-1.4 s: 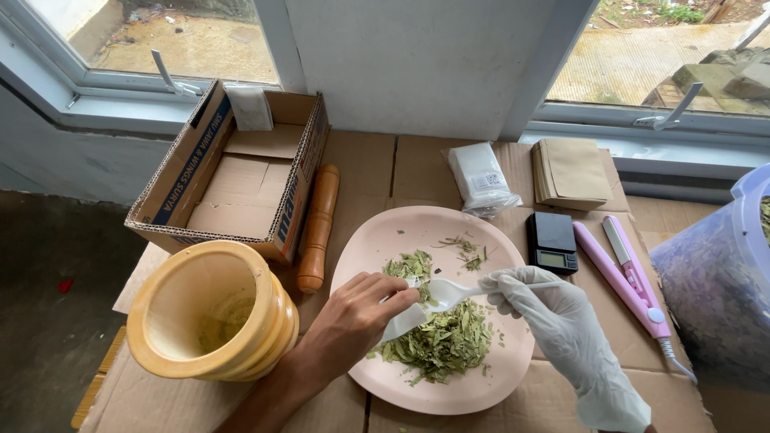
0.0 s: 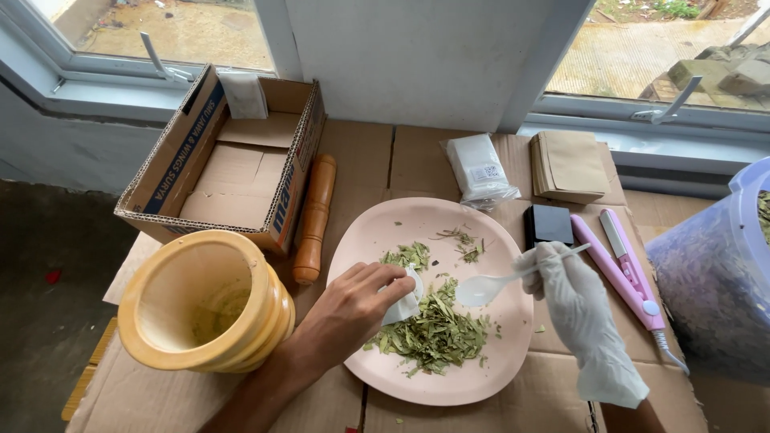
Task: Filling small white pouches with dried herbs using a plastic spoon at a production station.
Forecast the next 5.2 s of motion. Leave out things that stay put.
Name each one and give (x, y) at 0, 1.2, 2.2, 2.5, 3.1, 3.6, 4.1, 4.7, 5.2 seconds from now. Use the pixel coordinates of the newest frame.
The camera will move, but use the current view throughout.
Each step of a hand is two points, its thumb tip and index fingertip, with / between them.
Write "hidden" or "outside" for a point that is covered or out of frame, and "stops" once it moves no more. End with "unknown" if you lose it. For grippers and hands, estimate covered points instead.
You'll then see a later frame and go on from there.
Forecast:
white plastic spoon: (496, 284) (469, 289) (473, 292) (470, 302) (466, 295) (493, 272) (467, 284) (468, 292) (484, 274)
small white pouch: (403, 303) (412, 311) (416, 310) (421, 296) (422, 320) (407, 295) (396, 288) (404, 302) (411, 306)
left hand: (380, 297)/(409, 289) (389, 301)/(418, 299) (402, 308)/(423, 297) (410, 315)/(427, 306) (406, 312)/(429, 305) (401, 289)/(410, 276) (361, 288)/(402, 268) (379, 293)/(408, 285) (392, 299)/(417, 288)
right hand: (543, 250)/(520, 274) (504, 264)/(480, 281) (515, 262)/(488, 281) (505, 274)/(479, 288) (506, 279)/(484, 282) (536, 261)/(511, 267) (505, 273)/(479, 278) (507, 267)/(481, 281) (539, 253)/(504, 263)

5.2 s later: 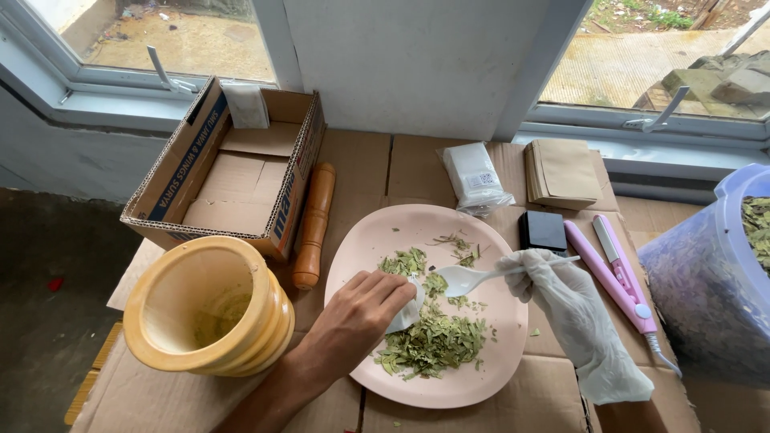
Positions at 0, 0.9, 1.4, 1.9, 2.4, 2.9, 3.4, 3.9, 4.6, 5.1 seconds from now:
white plastic spoon: (479, 278) (464, 287) (489, 288) (463, 307) (515, 312) (480, 298) (495, 288) (489, 298) (489, 291) (470, 278)
right hand: (532, 256)/(498, 266) (514, 295)/(490, 285) (538, 267)/(508, 287) (493, 285)/(489, 290) (534, 254)/(519, 291) (516, 261)/(495, 285) (544, 244)/(518, 273) (519, 257)/(504, 281) (528, 252)/(503, 277) (525, 264)/(496, 268)

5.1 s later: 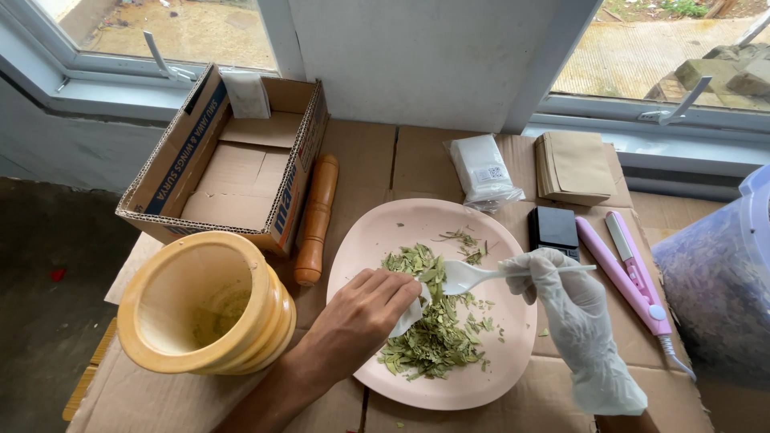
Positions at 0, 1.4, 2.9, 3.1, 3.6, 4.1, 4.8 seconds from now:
white plastic spoon: (479, 275) (474, 280) (464, 299) (463, 301) (451, 303) (452, 305) (467, 293)
small white pouch: (410, 312) (413, 310) (435, 310) (436, 314) (435, 311) (436, 316) (430, 296)
left hand: (400, 306)/(418, 290) (404, 299)/(416, 293) (411, 310)/(438, 295) (414, 309)/(439, 299) (418, 308)/(442, 300) (417, 308)/(440, 303) (445, 318)/(435, 244)
right hand: (536, 262)/(506, 266) (526, 272)/(503, 274) (500, 303)/(485, 303) (499, 306)/(478, 304) (473, 312)/(457, 310) (477, 311)/(458, 312) (510, 285)/(477, 291)

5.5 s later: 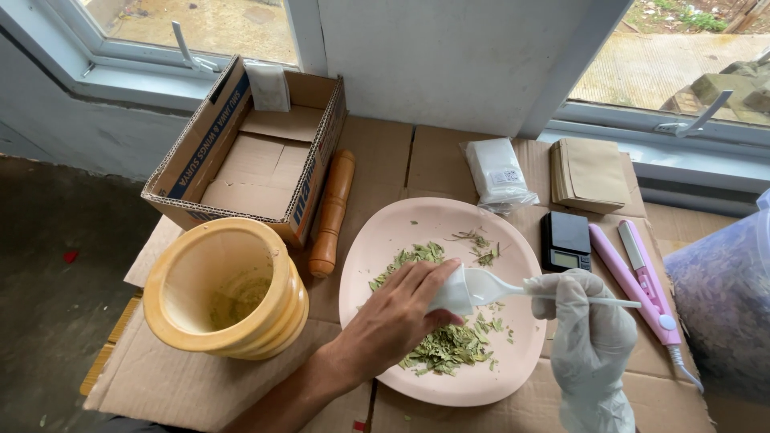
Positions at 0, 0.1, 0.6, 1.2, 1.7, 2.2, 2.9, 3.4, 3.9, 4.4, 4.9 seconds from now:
white plastic spoon: (503, 287) (504, 287) (497, 290) (498, 293) (506, 294) (502, 275) (505, 292) (506, 303) (504, 304) (498, 309) (500, 292)
small white pouch: (450, 295) (451, 294) (444, 298) (447, 301) (445, 296) (439, 286) (444, 289) (452, 299) (452, 300) (443, 308) (446, 313)
left hand: (460, 323)/(456, 260) (464, 324)/(459, 258) (460, 321)/(456, 266) (464, 331)/(455, 257) (457, 313)/(456, 260) (449, 306)/(449, 252) (449, 311)/(453, 260) (453, 322)/(464, 271) (454, 322)/(464, 272) (462, 336)/(467, 272) (446, 294)/(456, 270)
right hand: (568, 278)/(535, 284) (569, 276)/(541, 284) (557, 297)/(528, 295) (551, 299)/(523, 296) (575, 307)/(544, 302) (568, 285)/(547, 278) (582, 300)/(536, 310) (578, 308)/(534, 313) (573, 310)/(535, 312) (553, 309)/(530, 295) (530, 270)/(515, 280)

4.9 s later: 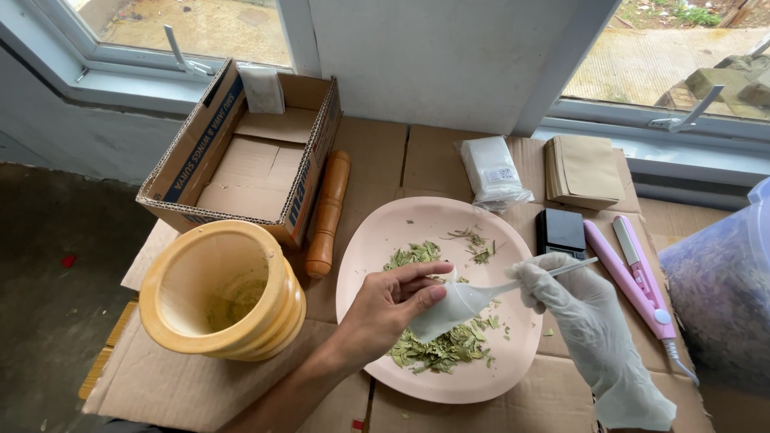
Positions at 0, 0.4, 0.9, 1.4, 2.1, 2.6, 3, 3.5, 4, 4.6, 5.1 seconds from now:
white plastic spoon: (496, 290) (504, 295) (499, 297) (505, 299) (509, 285) (498, 300) (496, 307) (507, 303) (495, 286) (495, 285) (488, 288)
small white pouch: (443, 312) (450, 323) (450, 326) (463, 324) (455, 316) (456, 319) (457, 326) (459, 326) (459, 301) (450, 299) (450, 301)
left hand: (442, 293)/(452, 269) (448, 298)/(455, 278) (446, 298)/(453, 284) (447, 300)/(455, 289) (444, 292)/(449, 282) (447, 297)/(452, 291) (451, 306)/(459, 305) (450, 302)/(458, 303) (470, 334)/(463, 272) (461, 329)/(459, 265) (463, 330)/(461, 268)
right hand: (525, 267)/(510, 278) (552, 262)/(525, 277) (541, 267)/(517, 282) (545, 265)/(521, 285) (550, 254)/(527, 274) (516, 278)/(502, 288) (511, 282)/(494, 295) (543, 265)/(519, 291) (526, 264)/(504, 279) (524, 264)/(505, 280) (511, 270)/(495, 282)

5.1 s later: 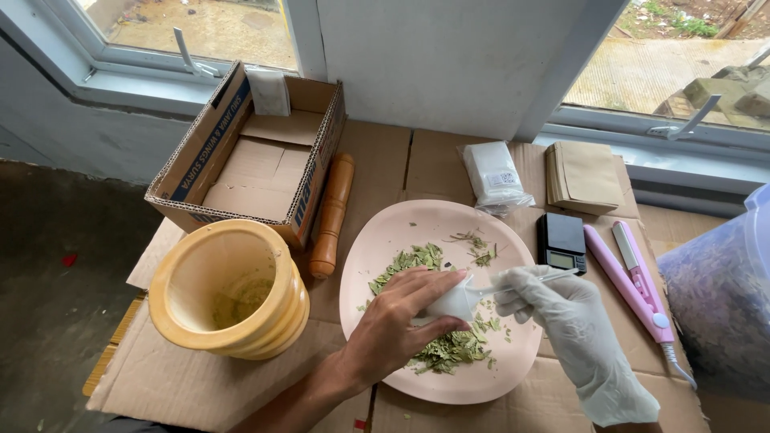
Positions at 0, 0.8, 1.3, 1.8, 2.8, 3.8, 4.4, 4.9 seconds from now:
white plastic spoon: (488, 290) (512, 270) (497, 286) (491, 288) (475, 290) (482, 270) (485, 265) (466, 257)
small white pouch: (451, 302) (427, 283) (413, 285) (412, 288) (408, 284) (414, 291) (405, 281) (400, 275)
left hand: (464, 331)/(462, 270) (443, 305)/(440, 252) (429, 301)/(426, 261) (428, 304)/(426, 265) (423, 302)/(422, 258) (429, 310)/(420, 259) (422, 295)/(413, 251) (417, 291)/(408, 248)
right hand: (511, 273)/(495, 284) (566, 252)/(547, 256) (536, 266)/(513, 270) (536, 281)/(507, 280) (515, 271)/(498, 278) (541, 257)/(520, 263) (546, 257)/(529, 258) (506, 263)/(489, 259)

